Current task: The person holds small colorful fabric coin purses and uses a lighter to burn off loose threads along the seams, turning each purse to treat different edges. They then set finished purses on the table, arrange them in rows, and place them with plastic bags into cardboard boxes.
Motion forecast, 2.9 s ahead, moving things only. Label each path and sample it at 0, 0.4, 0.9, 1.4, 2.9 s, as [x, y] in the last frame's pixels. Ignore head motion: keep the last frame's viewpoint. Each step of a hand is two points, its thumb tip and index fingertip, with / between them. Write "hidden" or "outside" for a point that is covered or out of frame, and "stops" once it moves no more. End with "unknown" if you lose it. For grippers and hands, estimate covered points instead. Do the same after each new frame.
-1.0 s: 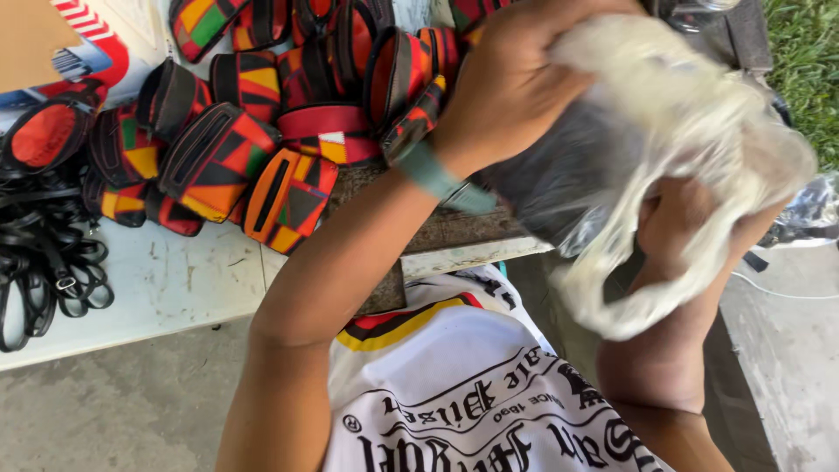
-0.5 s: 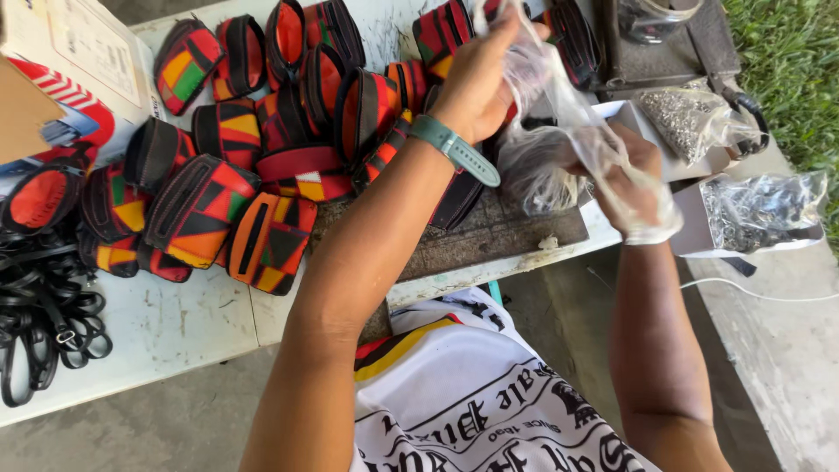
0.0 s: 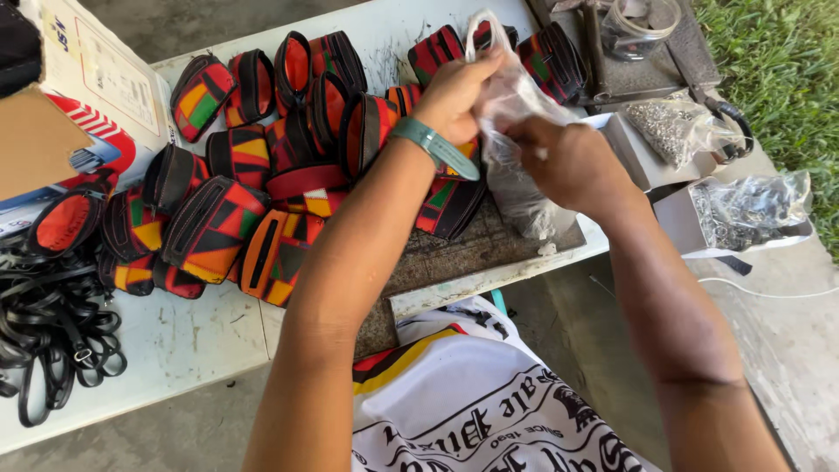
colorful patterned coin purse: [126, 273] [126, 273] [126, 273] hidden [377, 281]
left hand: [499, 47]/[514, 54] [539, 104]/[534, 62] [509, 85]/[497, 76] [102, 239]/[89, 236] [393, 275]/[377, 260]
right hand: [529, 154]/[525, 126] [538, 157]/[542, 117] [556, 162]/[563, 143] [545, 175]/[549, 149] [653, 143]/[657, 130]

